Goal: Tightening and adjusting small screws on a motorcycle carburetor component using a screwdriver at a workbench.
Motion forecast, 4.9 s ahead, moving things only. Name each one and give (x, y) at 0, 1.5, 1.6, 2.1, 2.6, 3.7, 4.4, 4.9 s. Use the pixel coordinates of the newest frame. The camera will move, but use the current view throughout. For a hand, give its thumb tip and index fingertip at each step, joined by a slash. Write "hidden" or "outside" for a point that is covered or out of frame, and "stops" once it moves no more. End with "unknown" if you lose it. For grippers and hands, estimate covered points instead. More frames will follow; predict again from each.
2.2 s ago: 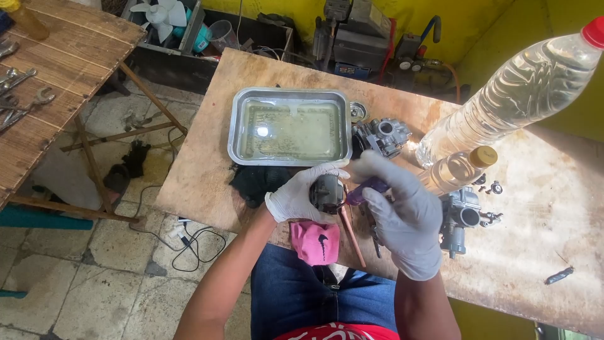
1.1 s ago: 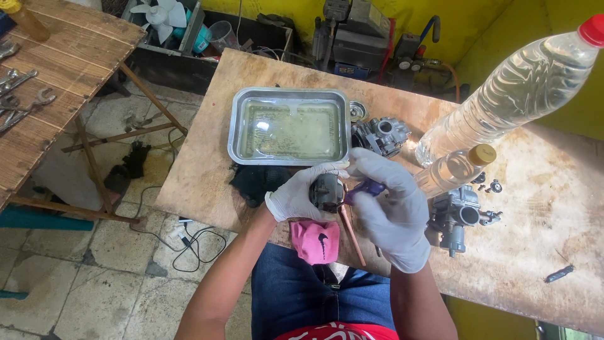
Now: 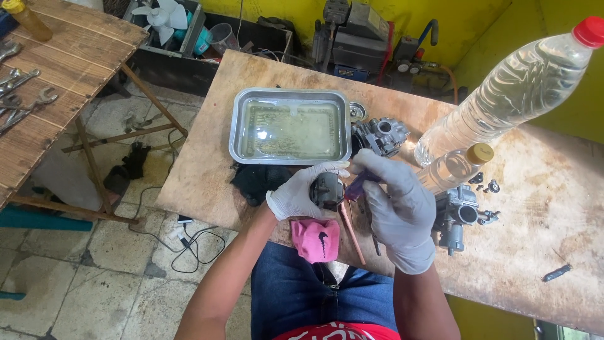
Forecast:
purple-handled screwdriver: (355, 190) (375, 188) (387, 184) (392, 186) (399, 190) (397, 187) (397, 183) (377, 174)
left hand: (337, 226)/(346, 173) (336, 226)/(345, 171) (335, 227)/(344, 170) (337, 227)/(337, 153) (339, 233)/(341, 160) (324, 206)/(337, 163) (315, 202)/(339, 175) (335, 208)/(345, 161)
right hand: (360, 180)/(360, 158) (394, 186)/(390, 155) (403, 184)/(423, 146) (403, 181)/(415, 149) (411, 187)/(419, 152) (414, 180)/(426, 147) (416, 171)/(436, 144) (386, 161)/(405, 134)

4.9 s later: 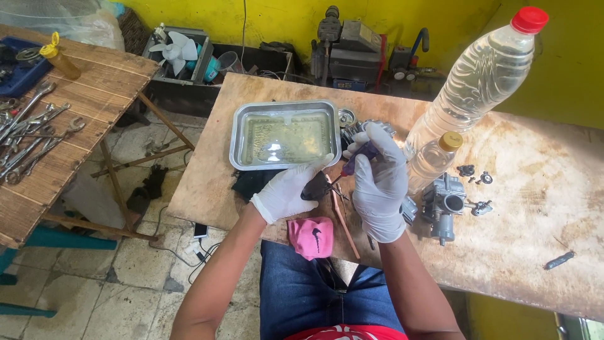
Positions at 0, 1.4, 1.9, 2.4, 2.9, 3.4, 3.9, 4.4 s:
purple-handled screwdriver: (352, 165) (337, 169) (334, 169) (327, 166) (331, 162) (334, 165) (337, 169) (338, 169)
left hand: (327, 205)/(332, 161) (332, 190)/(329, 177) (335, 190)/(332, 182) (330, 188)/(326, 182) (329, 186)/(328, 178) (330, 186)/(327, 178) (334, 190)/(330, 172) (349, 184)/(343, 162)
right hand: (359, 153)/(373, 128) (339, 132)/(324, 159) (325, 142)/(324, 158) (331, 151)/(339, 174) (326, 147)/(338, 119) (333, 153)/(335, 137) (327, 155)/(332, 125) (331, 158)/(343, 133)

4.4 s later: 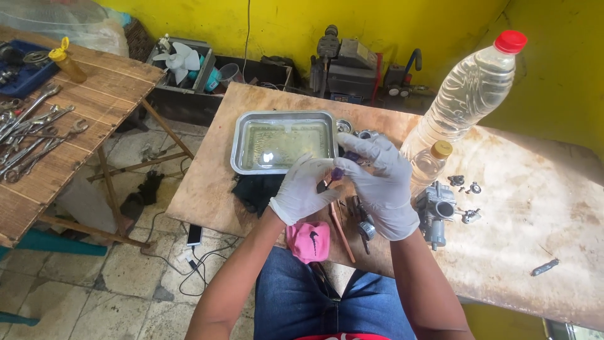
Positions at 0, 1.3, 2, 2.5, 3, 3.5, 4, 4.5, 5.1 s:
left hand: (346, 189)/(341, 169) (335, 183)/(337, 185) (339, 185)/(342, 177) (340, 185)/(341, 177) (339, 185)/(339, 180) (347, 186)/(344, 176) (339, 186)/(333, 180) stops
right hand: (331, 162)/(344, 138) (334, 147)/(331, 132) (332, 152)/(334, 135) (337, 154)/(335, 135) (333, 160)/(331, 139) (333, 153)/(325, 143) (334, 148)/(323, 137) (324, 157)/(326, 129) (333, 146)/(328, 128)

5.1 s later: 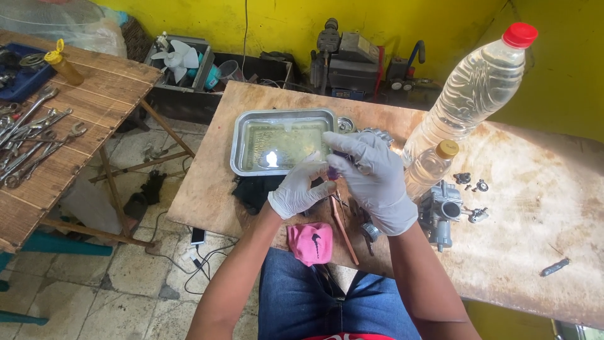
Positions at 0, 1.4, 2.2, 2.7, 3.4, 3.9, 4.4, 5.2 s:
purple-handled screwdriver: (333, 172) (337, 170) (336, 174) (334, 169) (339, 169) (341, 184) (356, 200) (336, 181)
left hand: (339, 186)/(333, 180) (342, 185)/(336, 178) (341, 189)/(336, 179) (341, 187)/(331, 179) (335, 179)/(342, 166) (332, 176)/(338, 160) (337, 184)/(345, 169) (339, 188)/(334, 182)
right hand: (334, 148)/(328, 130) (332, 149)/(334, 130) (336, 154)/(339, 136) (334, 151)/(329, 130) (342, 154)/(337, 133) (325, 184)/(322, 173) (390, 169)/(362, 161) (340, 147)/(334, 141)

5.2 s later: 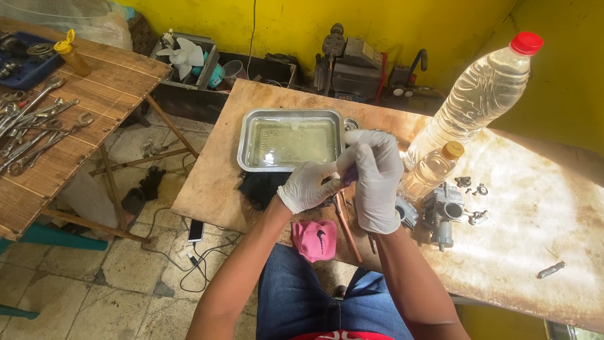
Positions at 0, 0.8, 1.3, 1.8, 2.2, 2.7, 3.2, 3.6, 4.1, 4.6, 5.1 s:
left hand: (346, 185)/(340, 181) (349, 183)/(352, 175) (350, 180)/(356, 167) (358, 187)/(353, 180) (356, 189)/(352, 180) (360, 184)/(361, 181) (368, 182)/(364, 180) (357, 186)/(358, 177) (353, 196)/(357, 162) (357, 189)/(361, 164) (357, 188)/(356, 174)
right hand: (355, 142)/(348, 137) (342, 148)/(337, 133) (355, 149)/(355, 134) (337, 164)/(342, 140) (338, 169)/(342, 139) (331, 165)/(338, 136) stops

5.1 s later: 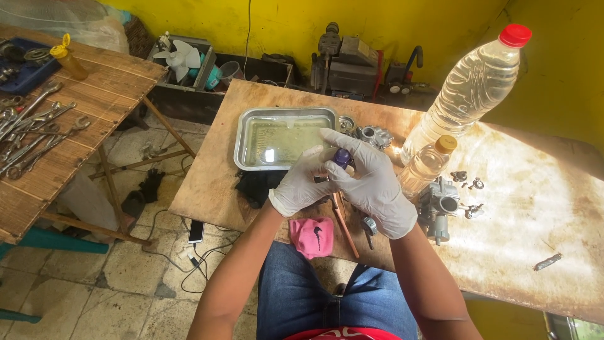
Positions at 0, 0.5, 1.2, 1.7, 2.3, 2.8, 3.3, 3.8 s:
purple-handled screwdriver: (341, 161) (346, 163) (339, 190) stops
small dark carburetor component: (321, 178) (326, 184) (323, 191) (323, 191) (324, 194) (323, 194) hidden hidden
left hand: (351, 183)/(350, 170) (356, 208)/(348, 155) (334, 170)/(345, 153) (333, 169)/(345, 149) (338, 170)/(346, 149) stops
right hand: (324, 162)/(329, 131) (324, 175)/(328, 140) (333, 197)/(343, 194) (328, 187)/(342, 182) (333, 189)/(330, 183) (325, 188)/(335, 181) (325, 192)/(337, 183) (324, 194)/(336, 187)

